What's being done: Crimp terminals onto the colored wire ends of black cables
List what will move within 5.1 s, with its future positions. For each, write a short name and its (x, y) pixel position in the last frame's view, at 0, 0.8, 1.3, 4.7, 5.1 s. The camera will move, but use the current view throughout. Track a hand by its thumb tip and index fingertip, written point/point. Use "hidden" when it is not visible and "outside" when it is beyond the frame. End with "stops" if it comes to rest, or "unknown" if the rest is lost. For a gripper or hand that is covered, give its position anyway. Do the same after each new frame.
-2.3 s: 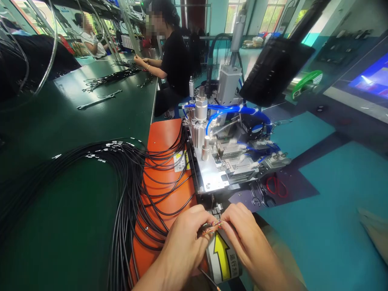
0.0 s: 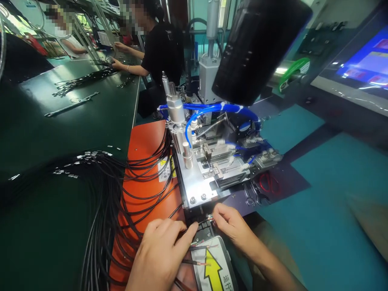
bunch of black cables with colored wire ends: (193, 247) (194, 239) (193, 239) hidden (194, 257)
left hand: (184, 240)/(197, 225) (182, 234)/(194, 228) (185, 234)/(192, 231) unknown

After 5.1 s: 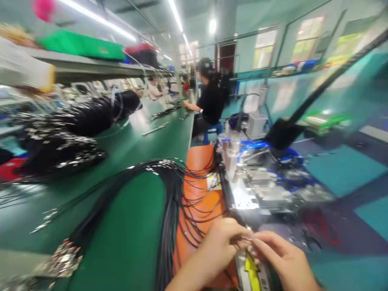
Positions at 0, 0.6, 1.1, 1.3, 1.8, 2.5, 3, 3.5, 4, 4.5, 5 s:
bunch of black cables with colored wire ends: (241, 239) (238, 231) (241, 236) (238, 234) (233, 231) (233, 229) (236, 233) (235, 234) stops
left hand: (250, 244)/(257, 243) (247, 234)/(247, 238) (247, 238)/(251, 242) (248, 236)/(249, 243) (243, 229)/(244, 238) (244, 231)/(244, 236) (241, 233)/(238, 245) (241, 235)/(246, 239) (241, 230)/(244, 240) (239, 230)/(241, 238) (237, 235)/(239, 243)
right hand: (255, 243)/(252, 246) (248, 230)/(246, 237) (248, 231)/(250, 241) (248, 234)/(249, 246) (244, 233)/(251, 246) (245, 227)/(246, 235) (246, 230)/(250, 240) (246, 231)/(246, 238) (245, 231)/(245, 242) (244, 230)/(246, 240) (249, 228)/(244, 235)

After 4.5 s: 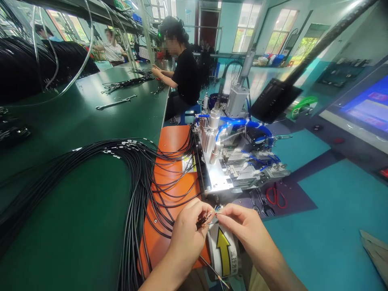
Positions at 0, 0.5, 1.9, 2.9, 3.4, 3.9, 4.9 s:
bunch of black cables with colored wire ends: (206, 219) (207, 221) (217, 212) (222, 217) (214, 215) (211, 215) (215, 223)
left hand: (212, 214)/(214, 221) (210, 219)/(211, 228) (208, 208)/(214, 210) (210, 205)/(223, 207) (201, 210)/(211, 207) (203, 211)/(207, 211) (210, 218)/(214, 214)
right hand: (217, 214)/(218, 223) (222, 211)/(217, 219) (232, 208)/(227, 212) (229, 208)/(229, 215) (227, 204)/(232, 213) (227, 204)/(232, 213) (235, 212)/(236, 226)

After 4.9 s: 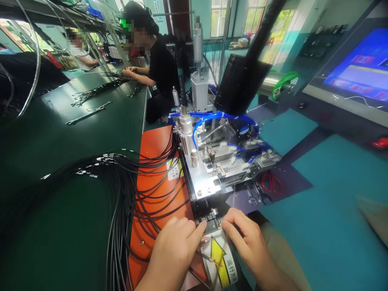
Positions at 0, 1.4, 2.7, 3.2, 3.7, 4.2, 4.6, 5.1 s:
bunch of black cables with colored wire ends: (205, 236) (206, 240) (198, 233) (199, 235) (203, 222) (207, 221) (210, 231) (211, 228)
left hand: (199, 232)/(205, 224) (206, 235)/(215, 235) (210, 225)/(207, 242) (209, 227)/(210, 240) (202, 225)/(207, 226) (196, 227)/(208, 228) (191, 225)/(214, 213) (195, 218)/(218, 210)
right hand: (225, 220)/(228, 235) (216, 228)/(213, 236) (215, 222)/(216, 239) (215, 224)/(213, 236) (223, 209)/(220, 218) stops

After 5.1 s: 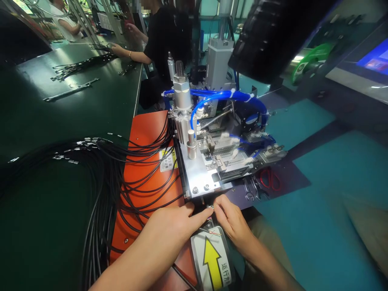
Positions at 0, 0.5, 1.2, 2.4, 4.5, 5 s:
bunch of black cables with colored wire ends: (205, 228) (202, 231) (190, 236) (186, 247) hidden hidden
bundle of black cables with metal terminals: (149, 149) (149, 149) (149, 149) (149, 149) hidden (135, 129)
left hand: (187, 216)/(213, 209) (188, 219)/(208, 210) (179, 228)/(190, 218) (172, 230)/(187, 208) unknown
right hand: (217, 206)/(216, 215) (214, 205)/(219, 215) (213, 206)/(219, 215) (211, 269)/(195, 252) unknown

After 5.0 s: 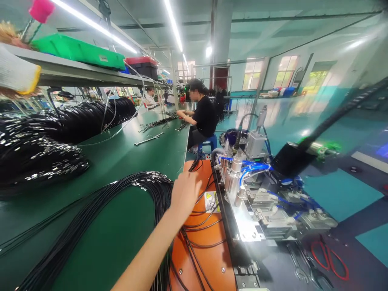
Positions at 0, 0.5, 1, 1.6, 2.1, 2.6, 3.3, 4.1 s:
bunch of black cables with colored wire ends: hidden outside outside (258, 268) (254, 266) (253, 267) (254, 271) (262, 270)
left hand: (201, 185)/(199, 180) outside (263, 289)/outside (260, 270)/(265, 281) (257, 271)/(260, 279) (255, 271)/(261, 277) (257, 270)/(260, 286) (259, 271)/(267, 279)

